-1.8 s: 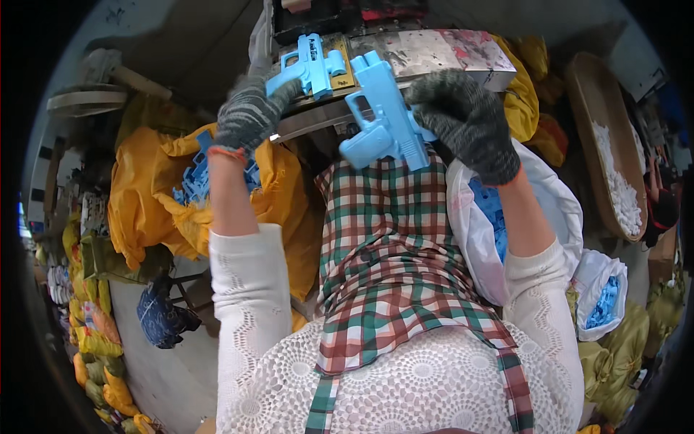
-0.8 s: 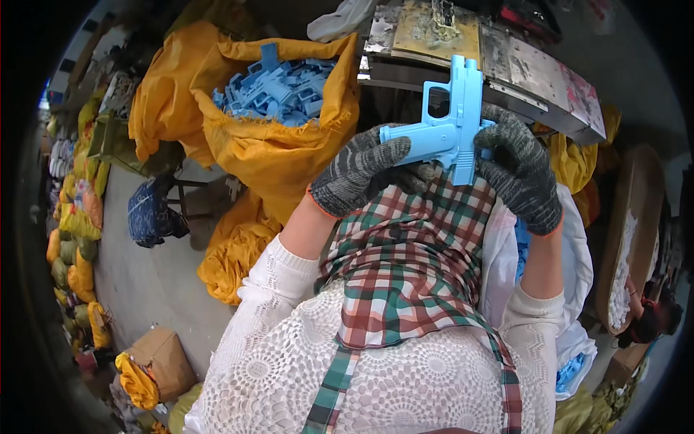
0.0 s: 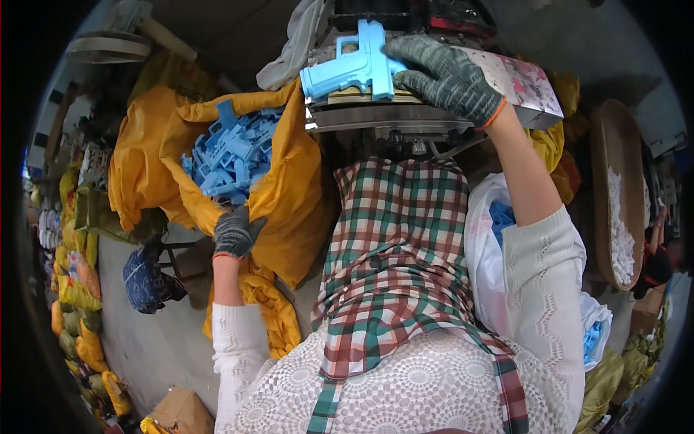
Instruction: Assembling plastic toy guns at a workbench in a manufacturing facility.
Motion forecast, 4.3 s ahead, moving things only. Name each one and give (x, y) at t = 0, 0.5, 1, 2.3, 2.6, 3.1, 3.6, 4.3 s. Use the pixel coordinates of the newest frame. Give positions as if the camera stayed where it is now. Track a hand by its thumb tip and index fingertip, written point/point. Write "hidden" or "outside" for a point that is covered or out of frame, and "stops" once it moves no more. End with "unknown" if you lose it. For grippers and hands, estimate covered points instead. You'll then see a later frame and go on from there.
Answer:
light blue plastic toy gun: (358, 67) (364, 66) (364, 66) (364, 66) (364, 66) (364, 66) (256, 108) hidden
light blue plastic toy gun: hidden hidden hidden hidden (476, 223) (488, 155) (393, 74) (359, 67)
left hand: (265, 226)/(246, 206) (214, 134)/(210, 134) (264, 173)/(255, 169) (377, 211)/(389, 191) (442, 234)/(466, 188) (363, 76)/(348, 29) (250, 134)/(209, 106) (342, 216)/(339, 178)
right hand: (399, 76)/(385, 44) (446, 57)/(437, 41) (453, 54)/(446, 37) (530, 236)/(525, 230) (495, 254)/(491, 236) (504, 198)/(520, 164) (428, 107)/(427, 68) (499, 217)/(500, 204)

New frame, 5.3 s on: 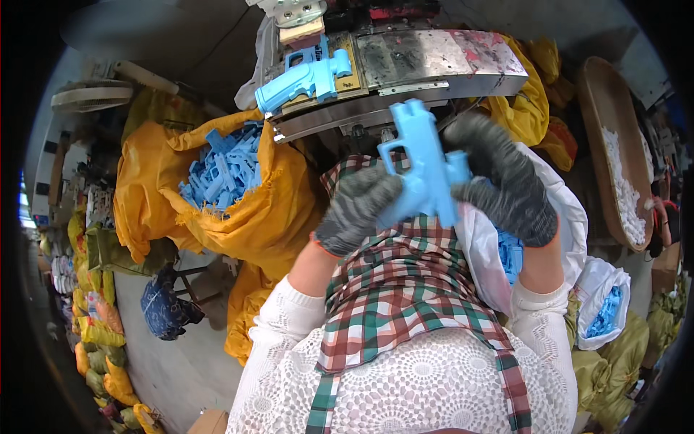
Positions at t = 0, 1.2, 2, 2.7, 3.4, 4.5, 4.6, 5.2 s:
light blue plastic toy gun: (421, 171) (313, 81) (322, 74) (322, 74) (324, 68) hidden hidden hidden
light blue plastic toy gun: hidden hidden hidden (424, 154) (423, 124) (312, 73) stops
left hand: (398, 193)/(396, 184) (226, 179)/(193, 156) (317, 224)/(320, 193) (380, 177)/(387, 157) (296, 93)/(293, 52) (305, 217)/(304, 184) (305, 219)/(304, 186) (270, 104)/(253, 75)
right hand: (459, 189)/(458, 140) (354, 78)/(339, 54) (501, 259)/(514, 251) (440, 204)/(443, 167) (447, 164)/(459, 119) (499, 207)/(501, 197) (495, 213)/(497, 203) (557, 199)/(555, 175)

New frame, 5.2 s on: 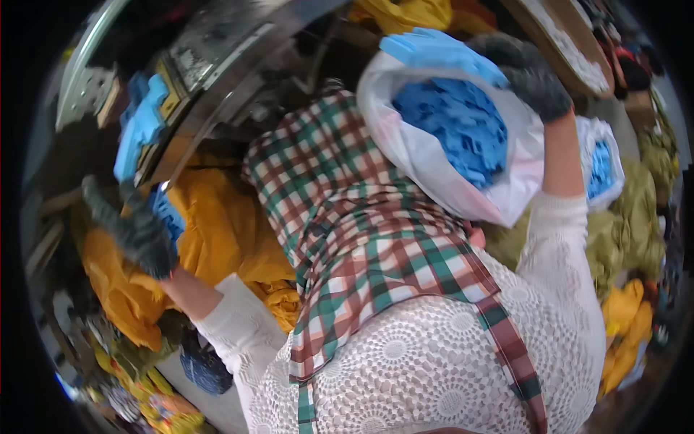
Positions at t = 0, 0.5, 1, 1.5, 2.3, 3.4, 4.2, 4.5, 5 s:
light blue plastic toy gun: (142, 122) (150, 127) (145, 242) hidden hidden hidden hidden hidden hidden
light blue plastic toy gun: (442, 54) (237, 89) (140, 128) (142, 136) (142, 136) (142, 136) hidden hidden hidden
left hand: (125, 186)/(97, 176) (158, 175)/(126, 151) (163, 255)/(129, 248) (257, 226)/(239, 198) (243, 227)/(228, 201) (166, 267)/(129, 267) (232, 247)/(215, 216) (234, 250)/(217, 220) (275, 164)/(299, 146)
right hand: (481, 76)/(464, 49) (320, 78)/(285, 17) (171, 96)/(149, 84) (472, 107)/(477, 93) (466, 114)/(473, 105) (168, 114)/(148, 109) (450, 116)/(449, 105) (463, 126)/(459, 119) (377, 194)/(351, 180)

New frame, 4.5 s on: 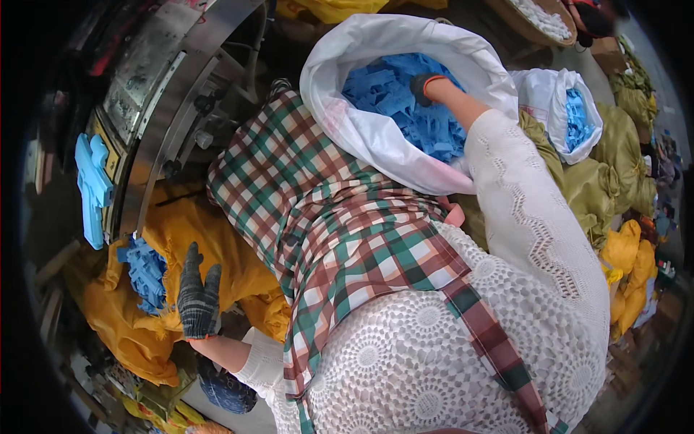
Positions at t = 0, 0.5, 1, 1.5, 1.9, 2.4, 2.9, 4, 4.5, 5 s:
light blue plastic toy gun: (93, 182) (93, 182) (93, 182) (100, 182) (135, 286) hidden hidden hidden hidden hidden
light blue plastic toy gun: hidden (261, 171) (216, 217) (144, 157) (98, 194) (95, 188) stops
light blue plastic toy gun: hidden hidden hidden hidden hidden hidden hidden hidden (277, 166) (222, 113)
left hand: (214, 273)/(193, 249) (221, 188)/(243, 163) (147, 224)/(139, 211) (120, 215)/(87, 211) (154, 298)/(123, 313) (213, 266)/(191, 238) (234, 245)/(214, 214) (258, 231)/(232, 199) (297, 197)/(264, 157) (135, 193)/(90, 198)
right hand: (421, 97)/(416, 91) (323, 195)/(292, 188) (283, 194)/(248, 194) (213, 141)/(173, 97) (120, 157)/(99, 151) (389, 91)/(387, 86) (407, 70)/(406, 70) (406, 74)/(407, 62) (308, 158)/(282, 151) (299, 117)/(268, 77)

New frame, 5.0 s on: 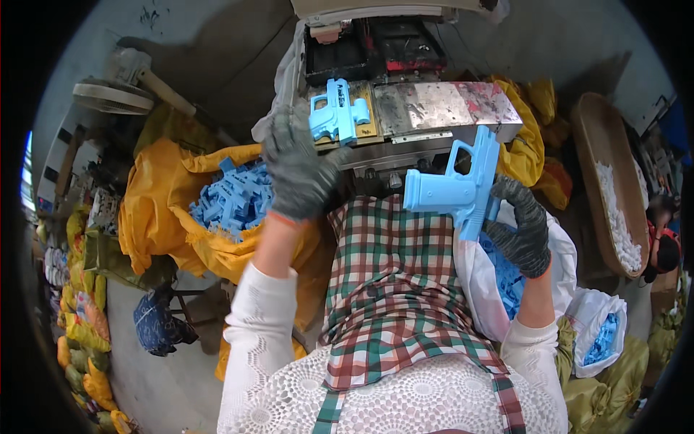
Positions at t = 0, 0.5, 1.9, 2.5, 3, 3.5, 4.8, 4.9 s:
light blue plastic toy gun: (338, 114) (234, 173) hidden hidden hidden hidden hidden hidden
light blue plastic toy gun: (461, 188) (378, 129) (339, 115) (339, 115) (339, 115) (339, 115) hidden hidden
light blue plastic toy gun: hidden hidden hidden hidden (464, 241) (465, 175) (340, 111) (340, 111)
left hand: (344, 154)/(319, 113) (247, 195)/(211, 175) (331, 268)/(332, 238) (341, 285)/(340, 256) (434, 265)/(443, 219) (342, 137)/(314, 97) (302, 250)/(302, 219) (304, 253)/(304, 222)
right hand: (480, 227)/(489, 193) (408, 157)/(407, 114) (513, 227)/(515, 224) (483, 220)/(484, 217) (488, 254)/(482, 238) (486, 207)/(497, 176) (507, 234)/(508, 227) (510, 237)/(513, 225)

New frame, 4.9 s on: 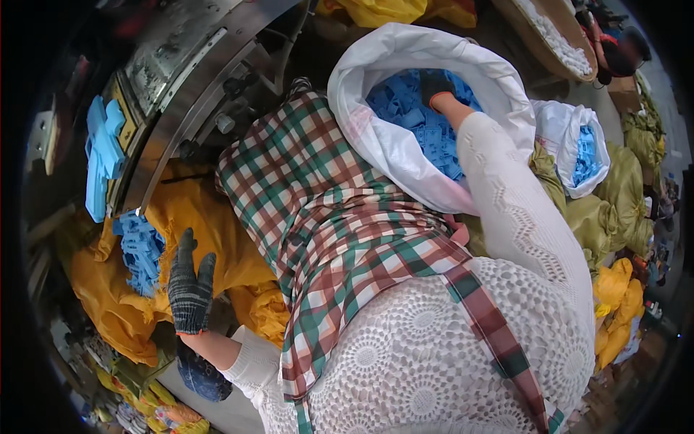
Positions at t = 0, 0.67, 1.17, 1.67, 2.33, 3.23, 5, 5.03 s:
light blue plastic toy gun: (104, 150) (104, 150) (104, 150) (97, 222) hidden hidden hidden hidden
light blue plastic toy gun: hidden (305, 136) (236, 105) (114, 156) (97, 168) (97, 168) hidden hidden
light blue plastic toy gun: hidden hidden hidden hidden hidden (279, 141) (107, 137) (107, 137)
left hand: (208, 259)/(187, 232) (276, 183)/(266, 146) (108, 186)/(74, 190) (125, 232)/(91, 241) (242, 239)/(221, 209) (245, 167)/(282, 133) (207, 256)/(188, 225) (209, 255)/(191, 224)
right hand: (423, 83)/(420, 69) (337, 134)/(311, 86) (323, 109)/(301, 62) (185, 119)/(145, 89) (408, 81)/(415, 80) (305, 223)/(271, 211) (375, 112)/(366, 106) (392, 110)/(386, 104)

